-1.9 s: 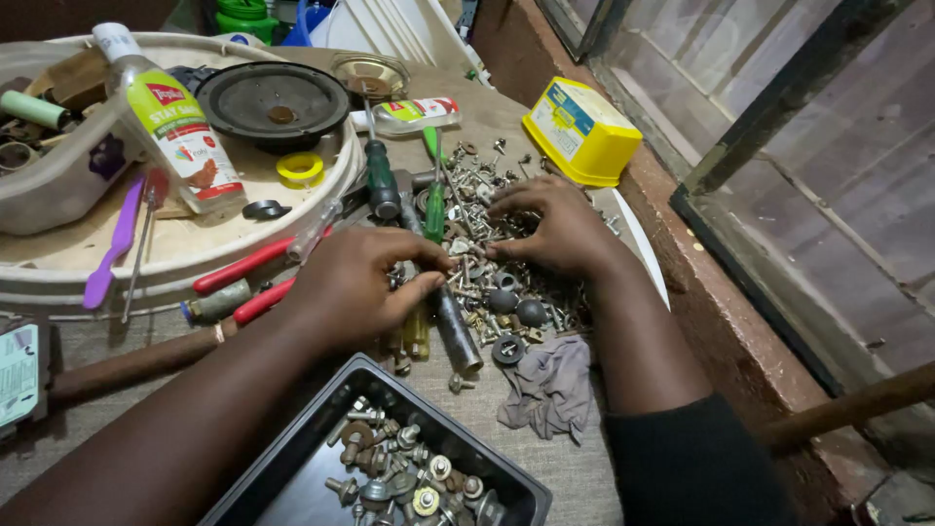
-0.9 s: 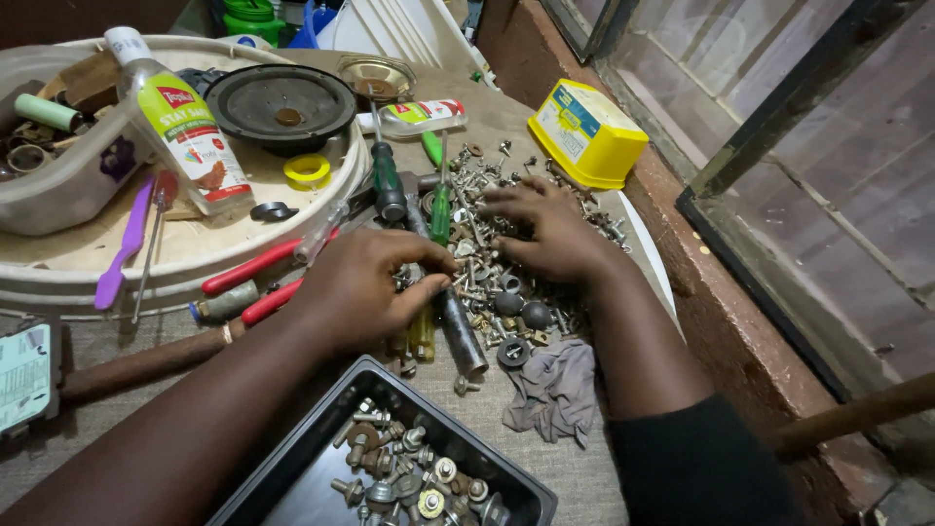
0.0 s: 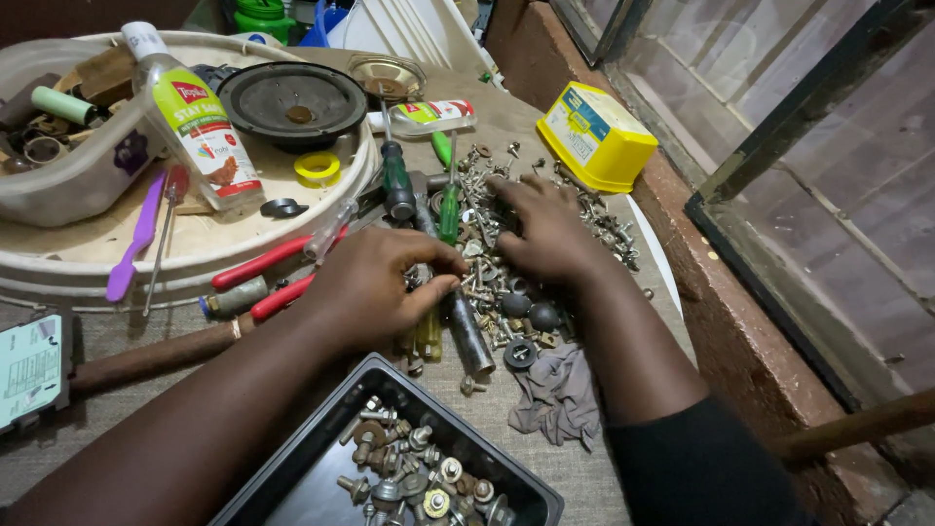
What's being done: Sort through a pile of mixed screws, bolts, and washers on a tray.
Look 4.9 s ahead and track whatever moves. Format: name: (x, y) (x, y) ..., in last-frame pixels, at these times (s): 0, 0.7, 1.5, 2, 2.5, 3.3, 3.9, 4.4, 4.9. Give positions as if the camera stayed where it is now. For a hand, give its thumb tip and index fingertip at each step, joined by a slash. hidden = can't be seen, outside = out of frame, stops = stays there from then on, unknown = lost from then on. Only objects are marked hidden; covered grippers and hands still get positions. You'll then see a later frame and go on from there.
small bright green screwdriver: (449, 164) (449, 164) (449, 164) (449, 164) (449, 164) (449, 164) (449, 164) (449, 164) (474, 155)
right hand: (508, 239)/(491, 183) (488, 222)/(475, 176) (520, 192)/(519, 177) (463, 252)/(461, 197) (506, 210)/(499, 191) (491, 232)/(491, 207) (513, 215)/(483, 206) (493, 234)/(473, 235) (503, 207)/(475, 177)

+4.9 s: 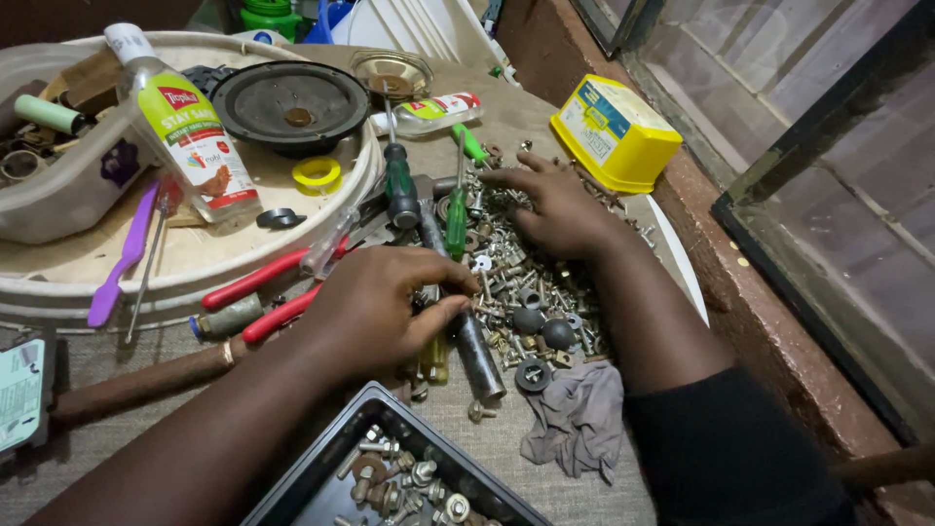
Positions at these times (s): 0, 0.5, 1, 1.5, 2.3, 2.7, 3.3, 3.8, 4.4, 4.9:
small bright green screwdriver: (484, 162) (535, 164) (533, 175) stops
small metal nut: hidden hidden hidden hidden hidden hidden (488, 220) (475, 229) (461, 226) (461, 229)
short silver bolt: hidden hidden hidden hidden hidden hidden (464, 247) (456, 244) (448, 233) (452, 231)
left hand: (464, 303)/(478, 287) (462, 304)/(476, 289) (462, 302)/(478, 287) (460, 300)/(476, 281) (461, 294)/(474, 277) (444, 267)/(455, 250) (450, 252)/(471, 232) (442, 238)/(459, 222) (440, 232)/(450, 210) (443, 240)/(450, 214)
right hand: (516, 212)/(486, 180) (515, 208)/(515, 194) (536, 200)/(523, 193) (562, 198)/(557, 181) (524, 160)/(510, 146) (508, 165)/(504, 148) (498, 220)/(492, 193) (477, 252)/(472, 214) (466, 246)/(455, 214) (464, 249)/(462, 213)

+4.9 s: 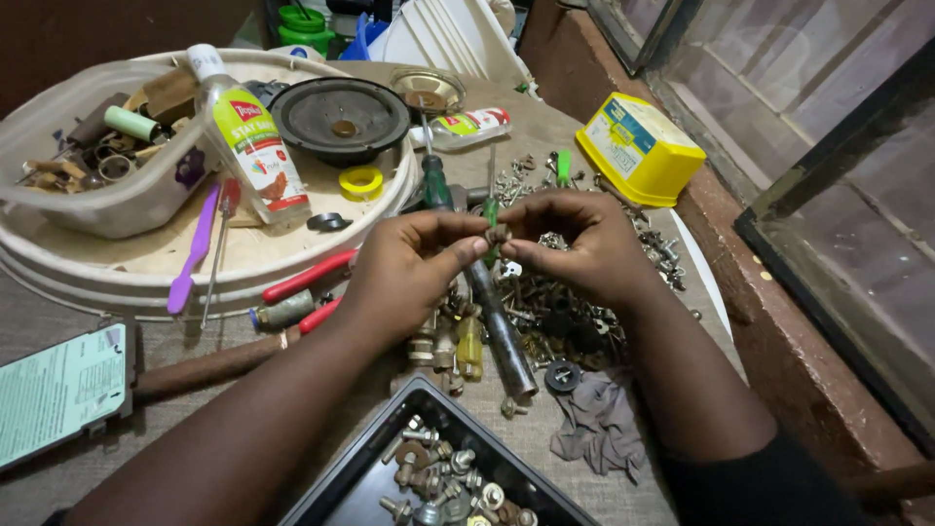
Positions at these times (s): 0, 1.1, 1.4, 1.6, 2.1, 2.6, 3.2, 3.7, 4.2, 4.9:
dark round plastic cap: (586, 338) (586, 338) (586, 338) (586, 338) (586, 338) (586, 338) (599, 342) (566, 251) stops
pile of mixed screws, bolts and washers: (562, 281) (562, 281) (562, 281) (562, 281) (562, 281) (562, 281) (562, 281) (562, 281) (562, 281) (592, 270)
small metal nut: (500, 234) (581, 183) (586, 188) hidden hidden hidden hidden hidden hidden hidden
short silver bolt: (489, 235) (491, 240) (479, 226) (484, 236) (495, 258) (504, 272) (507, 276) (508, 285) (511, 292) hidden
left hand: (481, 243)/(488, 220) (488, 249)/(486, 228) (479, 232)/(472, 209) (484, 231)/(488, 209) (487, 265)/(492, 247) (498, 273)/(504, 258) (499, 280)/(504, 262) (504, 288)/(511, 274) (497, 298)/(506, 289) (500, 303)/(510, 291)
right hand: (503, 252)/(501, 218) (574, 198)/(585, 181) (579, 201)/(588, 181) (561, 222)/(563, 201) (585, 203)/(592, 162) (626, 230)/(628, 210) (589, 364)/(603, 329) (578, 274)/(580, 258) (574, 276)/(577, 256) (584, 350)/(560, 327)

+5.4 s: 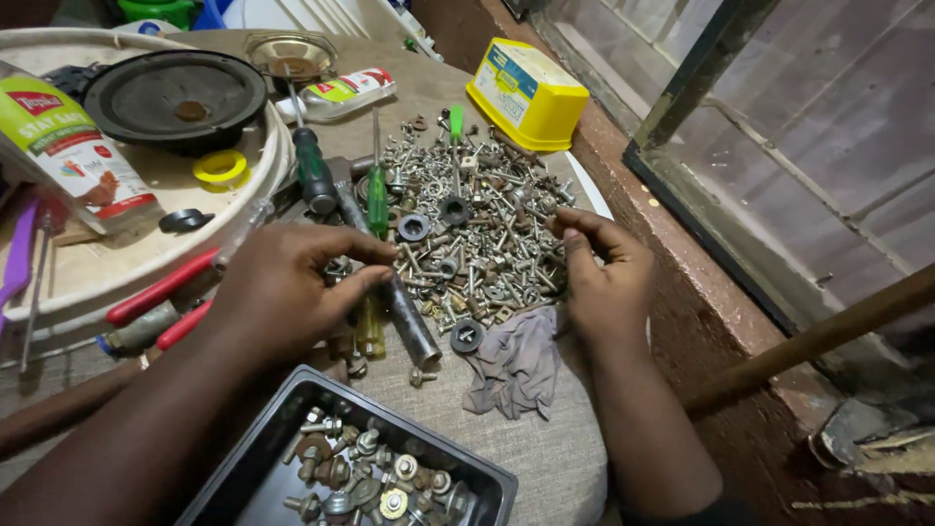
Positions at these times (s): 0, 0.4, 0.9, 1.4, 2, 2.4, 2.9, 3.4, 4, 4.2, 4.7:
short silver bolt: hidden hidden hidden hidden (349, 196) (360, 206) (369, 226) (355, 226) (366, 221) stops
silver flanged nut: hidden hidden hidden (404, 210) (364, 195) (366, 208) (369, 218) (360, 221) (377, 222) (373, 229) (369, 222)
left hand: (382, 277)/(391, 264) (384, 273)/(394, 254) (390, 276)/(403, 248) (388, 257)/(394, 214) (342, 199)/(355, 180) (343, 204)/(357, 188) (372, 247)/(363, 221) (355, 240)/(347, 222) (350, 213)/(346, 249) (350, 216)/(345, 256) (358, 223)/(348, 250)
right hand: (567, 234)/(554, 212) (517, 283)/(492, 259) (514, 258)/(507, 238) (406, 228)/(414, 191) (370, 204)/(363, 176) (371, 212)/(369, 209) (394, 189)/(386, 242) (367, 218)/(383, 247) (367, 235)/(363, 214) (365, 238)/(362, 215) (373, 217)/(366, 219)

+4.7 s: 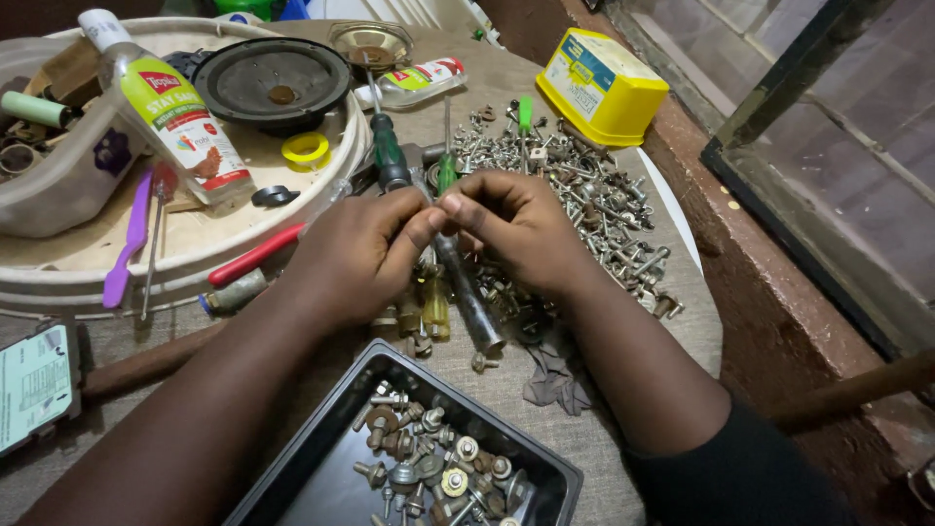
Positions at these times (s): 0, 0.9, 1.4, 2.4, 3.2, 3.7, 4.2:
silver flanged nut: (446, 209) (462, 207) (476, 219) (549, 188) hidden hidden hidden
silver bolt with washer: hidden hidden hidden hidden (462, 235) (469, 256) (473, 270)
left hand: (437, 209)/(423, 235) (382, 221)/(437, 179) (419, 264)/(450, 245) (451, 270)/(460, 248) (462, 255)/(464, 226) (472, 274)/(468, 250) (475, 289)/(472, 264)
right hand: (450, 204)/(442, 206) (464, 209)/(458, 194) (478, 222)/(463, 193) (559, 188)/(553, 155) (519, 183)/(507, 174) (598, 178)/(600, 180) (606, 185)/(600, 189)

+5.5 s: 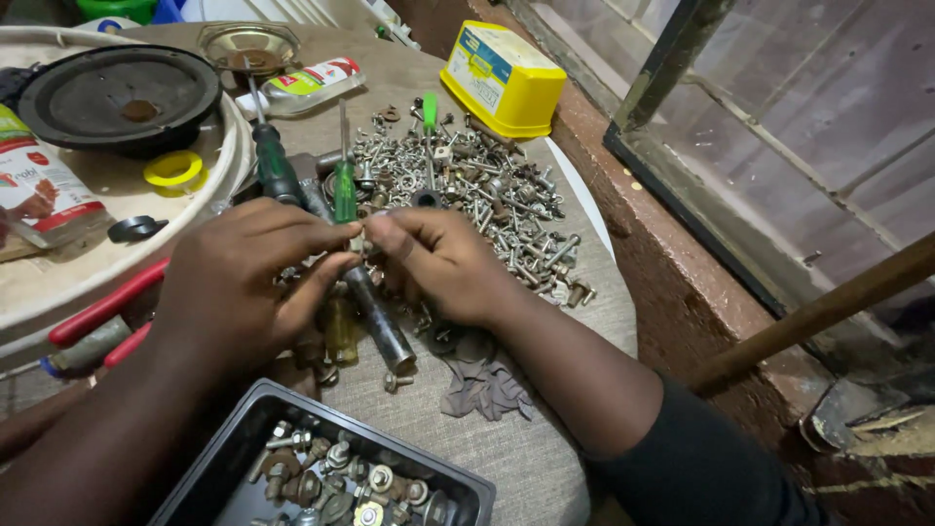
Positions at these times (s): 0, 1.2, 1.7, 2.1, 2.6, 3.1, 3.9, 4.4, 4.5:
silver bolt with washer: (359, 243) (359, 246) (356, 251) (356, 252) (358, 250) (321, 194) (278, 166) (289, 178) (286, 178)
rusty bolt with wide washer: hidden hidden hidden hidden (474, 179) (416, 175) (344, 178) (351, 190) (352, 191)
left hand: (352, 261)/(355, 236) (347, 259)/(352, 238) (347, 264)/(357, 240) (355, 268)/(361, 243) (356, 263)/(362, 241) (308, 206)/(325, 177) (253, 167)/(287, 174) (258, 174)/(304, 176) (257, 173)/(305, 174)
right hand: (377, 226)/(360, 251) (372, 277)/(375, 225) (496, 219)/(497, 203) (482, 202)/(480, 179) (485, 187)/(480, 170) (433, 175)/(424, 155) (366, 182)/(344, 154) (370, 192)/(357, 164) (369, 195)/(356, 164)

